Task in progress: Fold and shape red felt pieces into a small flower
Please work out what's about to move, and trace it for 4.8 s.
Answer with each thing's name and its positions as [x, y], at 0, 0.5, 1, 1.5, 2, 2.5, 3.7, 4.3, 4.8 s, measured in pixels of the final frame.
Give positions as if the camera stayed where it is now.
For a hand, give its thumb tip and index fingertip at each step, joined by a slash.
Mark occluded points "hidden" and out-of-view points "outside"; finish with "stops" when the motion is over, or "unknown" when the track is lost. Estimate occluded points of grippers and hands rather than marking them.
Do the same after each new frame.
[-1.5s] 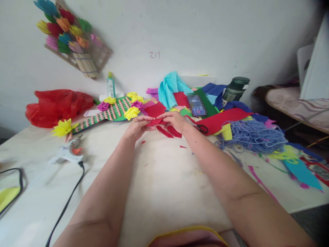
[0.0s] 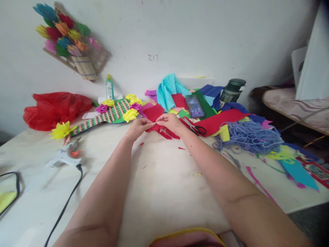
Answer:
left hand: [156, 124]/[153, 126] [154, 124]/[151, 129] [143, 112]/[147, 122] [152, 118]/[152, 117] [150, 117]/[150, 116] [149, 120]/[150, 115] [154, 122]/[149, 127] [155, 123]/[149, 125] [154, 125]/[152, 124]

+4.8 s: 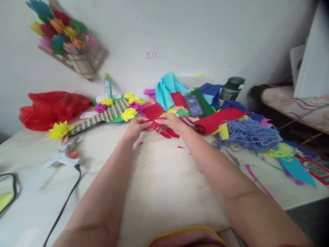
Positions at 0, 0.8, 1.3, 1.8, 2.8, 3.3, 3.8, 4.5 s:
left hand: [153, 124]/[151, 123] [153, 124]/[152, 123] [150, 124]/[151, 119] [148, 125]/[150, 121] [148, 125]/[151, 120] [154, 125]/[148, 130] stops

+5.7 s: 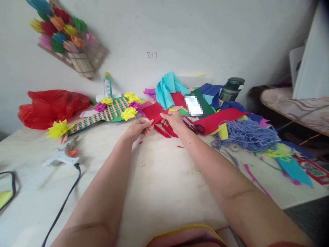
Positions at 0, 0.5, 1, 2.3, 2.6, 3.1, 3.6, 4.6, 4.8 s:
left hand: [154, 121]/[149, 128] [158, 124]/[155, 125] [158, 123]/[155, 125] [156, 119]/[152, 124] [155, 120]/[150, 126] [154, 119]/[148, 125] [153, 116]/[149, 122] [155, 131]/[150, 132] [157, 133]/[151, 133]
right hand: [160, 114]/[163, 118] [157, 116]/[161, 121] [156, 115]/[162, 121] [158, 112]/[160, 117] [160, 113]/[161, 118] [161, 112]/[163, 118] [163, 114]/[168, 118] [173, 109]/[174, 112] [173, 111]/[173, 113]

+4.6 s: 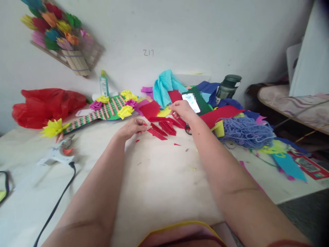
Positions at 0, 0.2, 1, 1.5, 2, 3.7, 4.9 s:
left hand: [151, 129]/[146, 130] [153, 130]/[147, 131] [155, 128]/[150, 124] [136, 112]/[138, 120] [134, 114]/[138, 122] [110, 119]/[123, 124] [139, 128]/[138, 127]
right hand: [169, 107]/[171, 110] [170, 109]/[170, 110] [169, 109]/[169, 111] [167, 108]/[167, 112] [166, 109]/[166, 112] [137, 147]/[140, 146] [165, 123]/[165, 125]

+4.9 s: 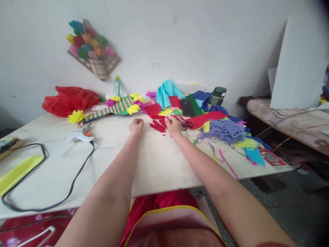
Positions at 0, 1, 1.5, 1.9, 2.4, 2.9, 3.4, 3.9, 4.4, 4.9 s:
red felt petal: [158, 126] [150, 122] [146, 124] [146, 123] [146, 124] [146, 124] [147, 124] [149, 124] stops
red felt petal: [163, 123] [156, 123] [156, 123] [156, 122] [153, 120] [148, 124] [149, 124] stops
left hand: [144, 122]/[143, 121] [152, 121]/[150, 120] [146, 125]/[146, 122] [146, 124]/[143, 122] [145, 123]/[142, 124] [145, 124]/[142, 125] [147, 124]/[143, 124] [148, 123]/[145, 124] stops
right hand: [164, 119]/[164, 121] [155, 123]/[154, 123] [158, 121]/[157, 122] [159, 123]/[159, 123] [153, 119]/[152, 118] [149, 123]/[148, 123] [151, 124]/[150, 124] [152, 124]/[151, 124] stops

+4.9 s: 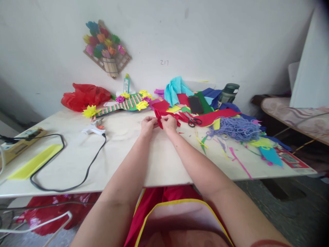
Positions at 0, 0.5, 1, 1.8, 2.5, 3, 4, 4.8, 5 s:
red felt petal: [160, 119] [159, 120] [157, 121] [153, 120] [153, 120] [156, 120] [159, 119] stops
left hand: [158, 117]/[155, 119] [158, 117]/[154, 117] [158, 117]/[156, 119] [151, 113]/[150, 115] [151, 113]/[151, 115] [157, 116]/[155, 118] stops
right hand: [162, 120]/[161, 119] [159, 119]/[160, 114] [158, 120]/[158, 114] [156, 123]/[157, 125] [155, 123]/[156, 126] [162, 116]/[162, 115] [165, 116]/[165, 114] [165, 116]/[164, 117] [165, 116]/[164, 117]

